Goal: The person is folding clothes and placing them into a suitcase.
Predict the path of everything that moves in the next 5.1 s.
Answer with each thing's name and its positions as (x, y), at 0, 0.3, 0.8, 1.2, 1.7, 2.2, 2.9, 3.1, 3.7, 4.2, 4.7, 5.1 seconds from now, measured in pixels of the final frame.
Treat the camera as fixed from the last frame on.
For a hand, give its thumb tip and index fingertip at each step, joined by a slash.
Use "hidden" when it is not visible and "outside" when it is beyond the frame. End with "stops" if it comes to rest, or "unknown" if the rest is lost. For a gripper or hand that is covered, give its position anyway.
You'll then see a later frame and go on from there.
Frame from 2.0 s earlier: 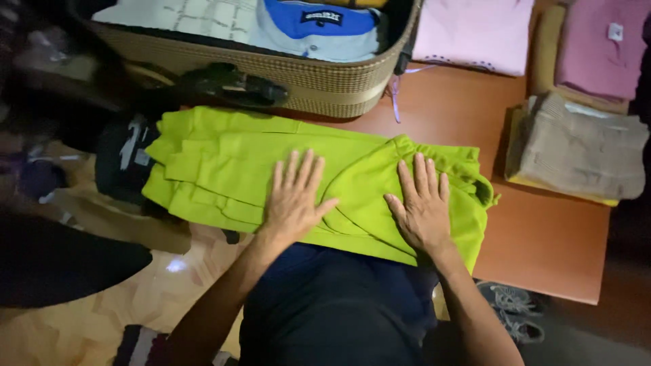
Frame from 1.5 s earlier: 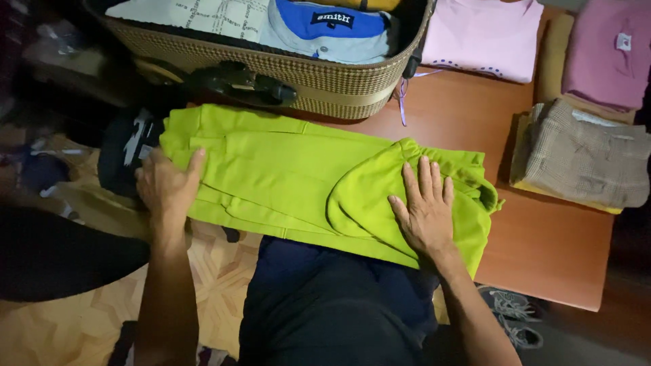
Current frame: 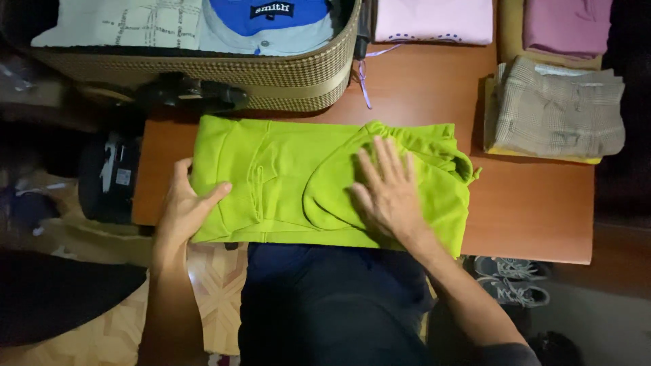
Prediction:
lime green hoodie: (331, 183) (329, 185) (353, 185) (364, 183) (368, 183) (356, 184) (370, 183) (365, 181) (406, 183) (404, 180) (392, 180) (394, 184)
left hand: (228, 184)/(196, 157) (236, 188)/(198, 153) (288, 237)/(259, 175) (322, 227)/(315, 193) (331, 238)/(338, 202) (273, 215)/(254, 188) (299, 210)/(271, 170) (304, 209)/(276, 168) (410, 257)/(427, 224) (386, 213)/(363, 167) (368, 201)/(343, 157) (381, 212)/(353, 152)
right hand: (354, 185)/(365, 149) (321, 192)/(330, 153) (312, 197)/(313, 161) (334, 195)/(334, 154) (351, 190)/(352, 151) (348, 189)/(351, 153) (337, 195)/(344, 154) (337, 193)/(338, 154) (431, 148)/(429, 131) (420, 143)/(440, 120) (448, 165)/(468, 148) (431, 170)/(431, 157)

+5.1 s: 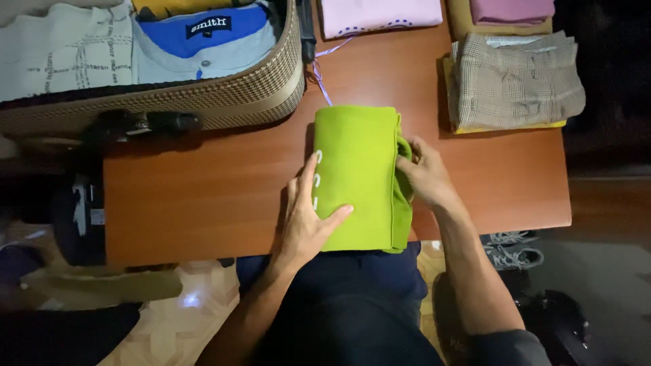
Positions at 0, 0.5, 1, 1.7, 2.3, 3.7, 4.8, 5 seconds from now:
lime green hoodie: (360, 178) (333, 167) (330, 164) (312, 173) (317, 178) (303, 187) (301, 186) (315, 183)
left hand: (348, 209)/(311, 153) (338, 198)/(293, 155) (362, 181)/(338, 127) (264, 196)/(210, 146) (292, 201)/(258, 155) (190, 219)/(176, 193) (184, 208)/(157, 178) (277, 221)/(247, 171)
right hand: (396, 157)/(394, 143) (370, 164)/(380, 124) (357, 179)/(357, 151) (336, 181)/(342, 146) (330, 192)/(339, 151) (307, 206)/(306, 160) stops

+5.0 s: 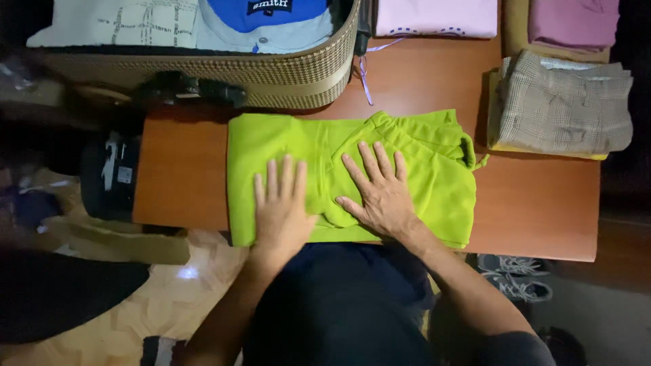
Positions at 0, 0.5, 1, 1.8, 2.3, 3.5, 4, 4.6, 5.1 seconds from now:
lime green hoodie: (351, 181) (351, 183) (349, 185) (386, 182) (393, 183) (370, 170) (383, 169) (385, 174) (379, 143)
left hand: (308, 213)/(289, 160) (302, 201)/(281, 161) (252, 185)/(222, 173) (357, 209)/(368, 184) (360, 198)/(334, 157) (361, 197)/(358, 151) (413, 236)/(410, 186) (380, 206)/(354, 167) (366, 195)/(364, 153)
right hand: (338, 201)/(346, 157) (343, 195)/(349, 154) (332, 194)/(338, 152) (402, 168)/(392, 153) (382, 168)/(387, 142) (403, 147)/(392, 135) (414, 123)/(414, 108) (411, 139)/(415, 123) (462, 139)/(445, 130)

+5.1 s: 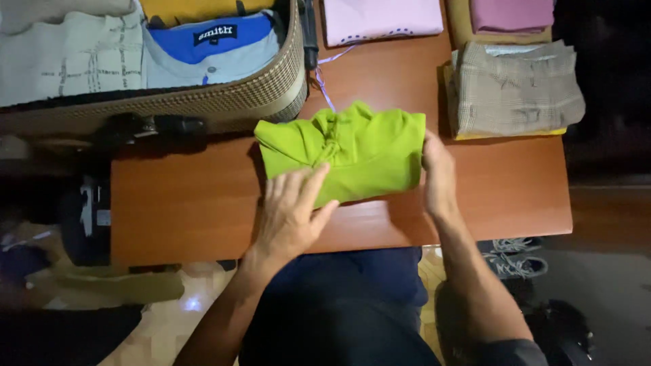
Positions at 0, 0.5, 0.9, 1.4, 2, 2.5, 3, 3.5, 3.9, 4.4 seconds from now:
lime green hoodie: (343, 155) (338, 168) (325, 173) (319, 174) (321, 169) (322, 171) (328, 172) (327, 174) (333, 175) (325, 171)
left hand: (335, 208)/(326, 167) (295, 175)/(277, 164) (269, 184)/(265, 179) (267, 165)/(256, 156) (259, 151)/(263, 149) (288, 171)/(249, 144) (325, 193)/(299, 151) (298, 176)/(263, 144) (300, 182)/(258, 158) (286, 171)/(243, 143)
right hand: (422, 141)/(407, 133) (388, 142)/(386, 135) (377, 145)/(383, 134) (354, 163)/(365, 125) (361, 114)/(365, 114) (346, 126)/(357, 103) (357, 135)/(368, 108) (361, 151)/(376, 115) (379, 152)/(391, 140) (365, 152)/(380, 134)

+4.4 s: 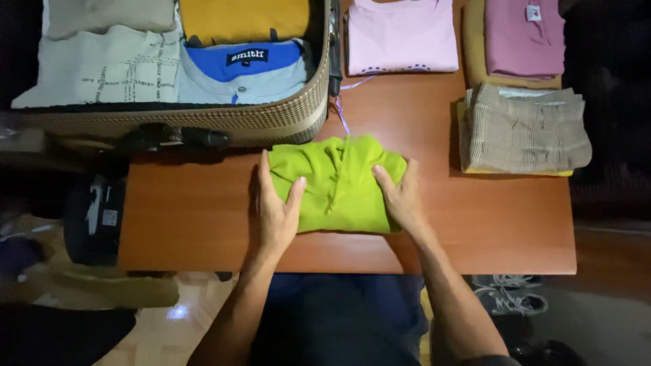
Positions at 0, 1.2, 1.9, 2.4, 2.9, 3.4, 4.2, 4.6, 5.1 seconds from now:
lime green hoodie: (338, 186) (335, 196) (239, 131) outside outside outside stops
left hand: (301, 183)/(262, 154) (298, 193)/(273, 172) (166, 143)/(125, 110) outside outside outside outside outside outside
right hand: (377, 171)/(392, 154) (381, 181)/(388, 167) (347, 93)/(354, 53) outside outside outside outside outside outside

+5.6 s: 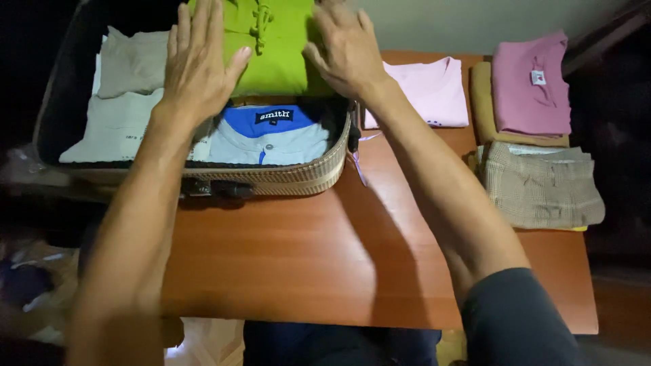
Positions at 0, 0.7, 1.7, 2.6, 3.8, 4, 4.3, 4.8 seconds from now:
lime green hoodie: (267, 45) (270, 42) (277, 41) (277, 63) stops
folded beige plaid garment: (542, 186) (542, 186) (542, 186) (542, 186) (557, 181) (550, 171) (394, 229) (371, 227)
left hand: (245, 51)/outside (221, 84)/(226, 26) (260, 28)/outside (250, 190)/(212, 147) (277, 244)/(251, 217) (275, 243)/(250, 217) (276, 240)/(253, 214) (292, 237)/(285, 222)
right hand: (305, 44)/(313, 0) (320, 81)/(304, 23) (288, 34)/outside (397, 193)/(405, 170) (518, 213)/(538, 187) (528, 203)/(544, 204) (402, 276)/(397, 247) (386, 226)/(409, 197)

